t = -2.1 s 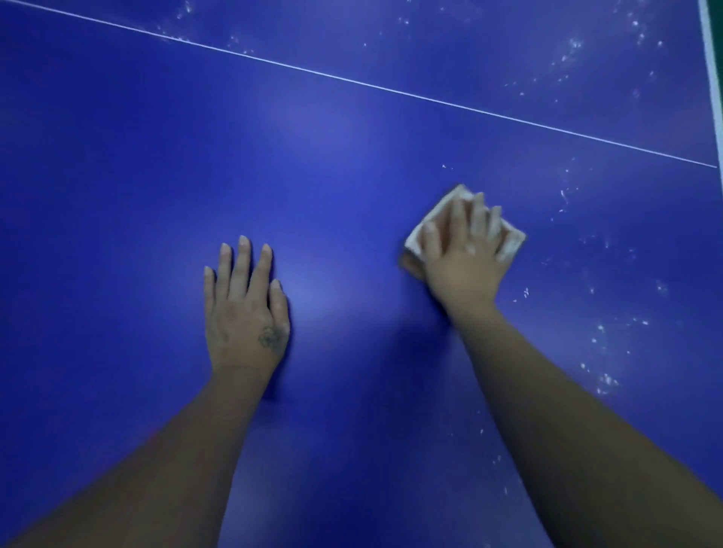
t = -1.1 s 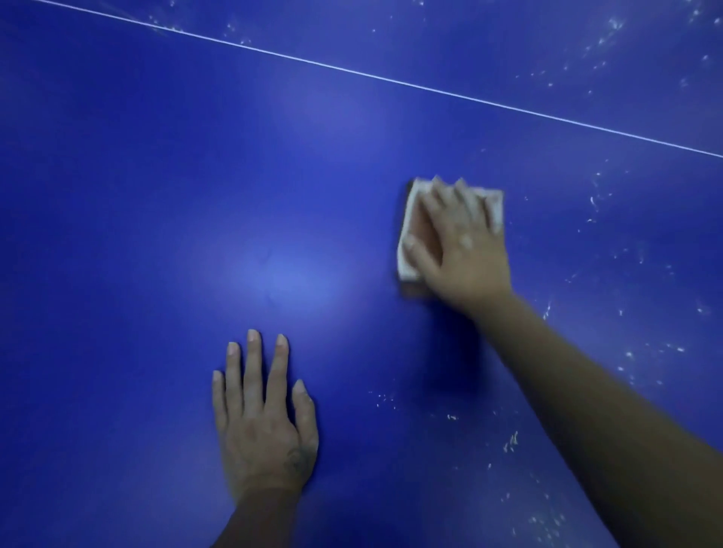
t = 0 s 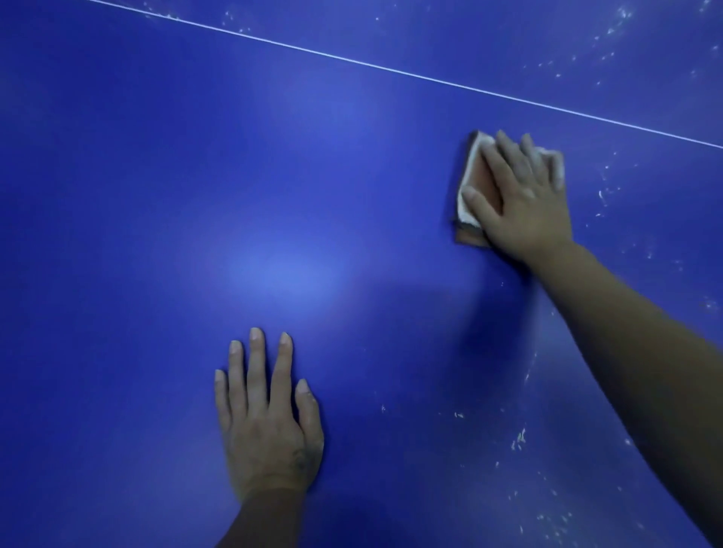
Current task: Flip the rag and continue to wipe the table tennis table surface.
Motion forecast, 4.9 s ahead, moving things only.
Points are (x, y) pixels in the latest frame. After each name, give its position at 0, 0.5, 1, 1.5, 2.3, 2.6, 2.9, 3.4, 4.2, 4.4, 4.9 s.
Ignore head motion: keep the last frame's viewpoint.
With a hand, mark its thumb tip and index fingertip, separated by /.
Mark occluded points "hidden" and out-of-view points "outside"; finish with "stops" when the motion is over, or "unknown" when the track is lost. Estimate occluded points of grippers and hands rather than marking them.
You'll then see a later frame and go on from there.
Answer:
folded brown and white rag: (508, 190) (480, 302) (452, 328) (406, 431) (432, 493) (487, 496) outside outside outside outside outside
left hand: (294, 383)/(274, 338) (294, 382)/(275, 337) (292, 381)/(273, 337) (280, 383)/(271, 340) (247, 506)/(238, 443) (247, 504)/(240, 442) (245, 505)/(238, 444) (242, 511)/(235, 456) outside/(423, 505) stops
right hand: (471, 191)/(490, 146) (444, 301)/(472, 256) (413, 325)/(443, 280) (365, 428)/(392, 373) (394, 477)/(427, 427) (455, 473)/(504, 438) outside/(361, 498) outside/(388, 525) outside outside outside/(501, 539)

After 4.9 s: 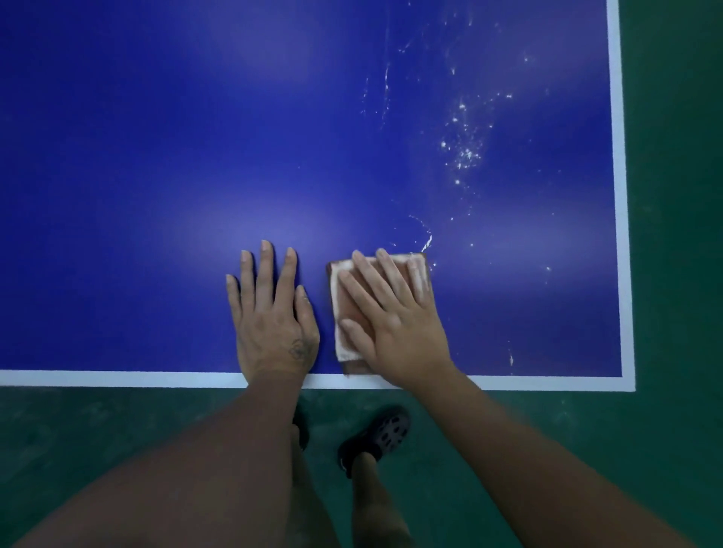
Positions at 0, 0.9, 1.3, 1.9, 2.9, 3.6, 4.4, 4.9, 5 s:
folded brown and white rag: (381, 312) (406, 248) (402, 242) (435, 201) (361, 94) (367, 25) outside outside outside
left hand: (294, 286)/(278, 248) (295, 289)/(279, 250) (296, 290)/(279, 250) (266, 164)/(257, 142) (275, 84)/(255, 53) stops
right hand: (348, 315)/(351, 269) (370, 244)/(387, 195) (368, 240)/(390, 193) (403, 200)/(429, 157) (324, 94)/(336, 51) (333, 24)/outside outside outside outside

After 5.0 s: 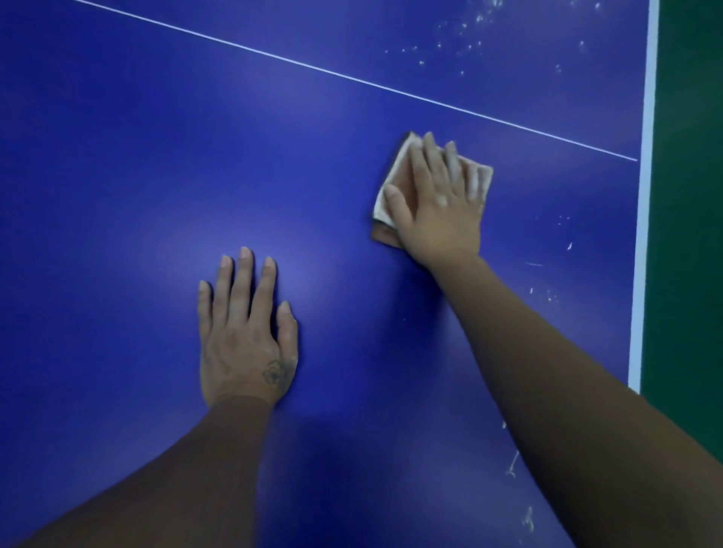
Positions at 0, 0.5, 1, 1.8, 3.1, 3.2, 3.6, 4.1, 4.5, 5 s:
folded brown and white rag: (432, 194) (519, 239) (596, 312) (542, 227) (564, 428) (560, 436) (501, 404) (598, 378) outside (542, 501)
left hand: (276, 298)/(255, 256) (280, 301)/(258, 256) (305, 361)/(289, 322) (344, 405)/(320, 360) (343, 404)/(320, 360) (343, 406)/(320, 361) (342, 403)/(318, 360) (344, 404)/(320, 360) (353, 410)/(326, 361) outside/(302, 490)
right hand: (394, 186)/(420, 142) (491, 216)/(532, 187) (568, 292)/(600, 261) (511, 216)/(536, 179) (529, 417)/(563, 374) (523, 427)/(554, 382) (463, 396)/(489, 347) (566, 368)/(596, 326) (525, 533)/(569, 491) (516, 483)/(559, 448)

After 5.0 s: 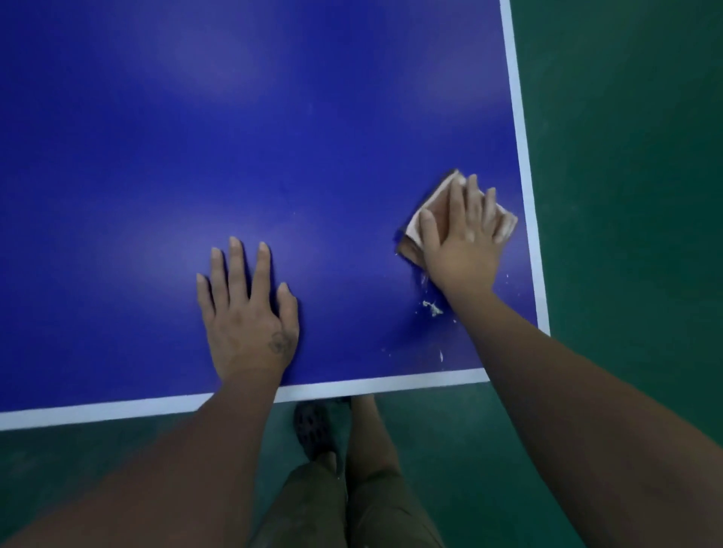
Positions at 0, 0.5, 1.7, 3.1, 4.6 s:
folded brown and white rag: (456, 226) (439, 231) (525, 335) (511, 227) (483, 112)
left hand: (278, 284)/(251, 243) (278, 285)/(252, 245) (278, 285)/(253, 244) (409, 275)/(378, 245) (404, 276)/(377, 243)
right hand: (431, 213)/(461, 182) (412, 219)/(442, 186) (501, 329)/(527, 296) (483, 229)/(490, 188) (467, 117)/(465, 77)

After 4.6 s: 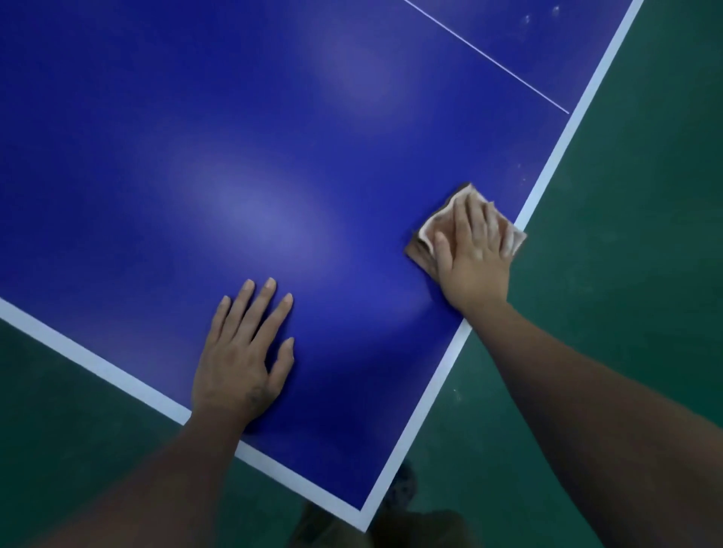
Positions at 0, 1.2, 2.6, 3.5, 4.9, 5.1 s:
folded brown and white rag: (464, 238) (523, 82) (529, 79) (506, 50) (519, 15) (558, 42)
left hand: (285, 335)/(281, 290) (454, 159)/(420, 134) (444, 171)/(415, 143) (481, 121)/(441, 126) (489, 115)/(453, 115) (490, 113)/(454, 113)
right hand: (444, 233)/(467, 199) (504, 80)/(513, 49) (515, 95)/(506, 60) (495, 72)/(476, 38) (512, 35)/(492, 1) (552, 66)/(529, 35)

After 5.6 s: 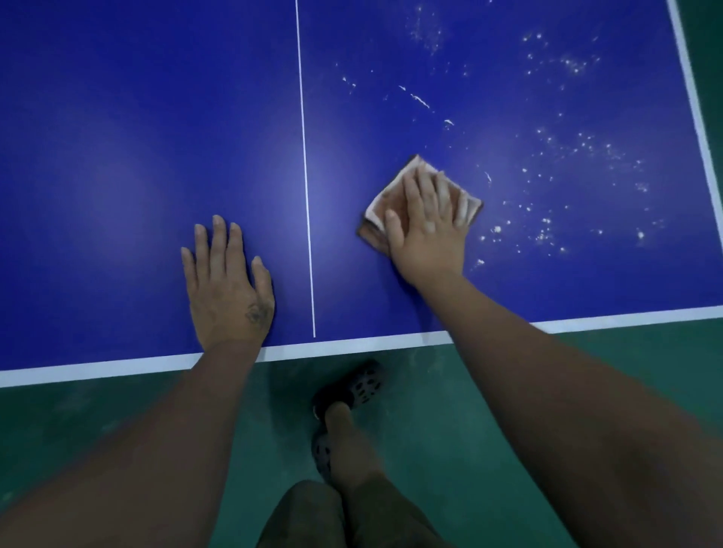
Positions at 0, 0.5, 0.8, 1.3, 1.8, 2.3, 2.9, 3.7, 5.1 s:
folded brown and white rag: (419, 212) (465, 267) (477, 228) (471, 175) (409, 144) (439, 198) (511, 271) (525, 274) (488, 170)
left hand: (248, 258)/(220, 228) (347, 258)/(308, 225) (347, 259)/(309, 224) (343, 259)/(308, 227) (332, 257)/(310, 227) (336, 258)/(310, 227) (338, 257)/(311, 225) (339, 259)/(309, 227) (433, 268)/(388, 249)
right hand: (395, 213)/(415, 176) (444, 269)/(460, 228) (457, 231)/(474, 194) (451, 179)/(465, 142) (388, 153)/(391, 113) (417, 210)/(413, 168) (487, 285)/(487, 243) (502, 278)/(500, 246) (463, 171)/(464, 135)

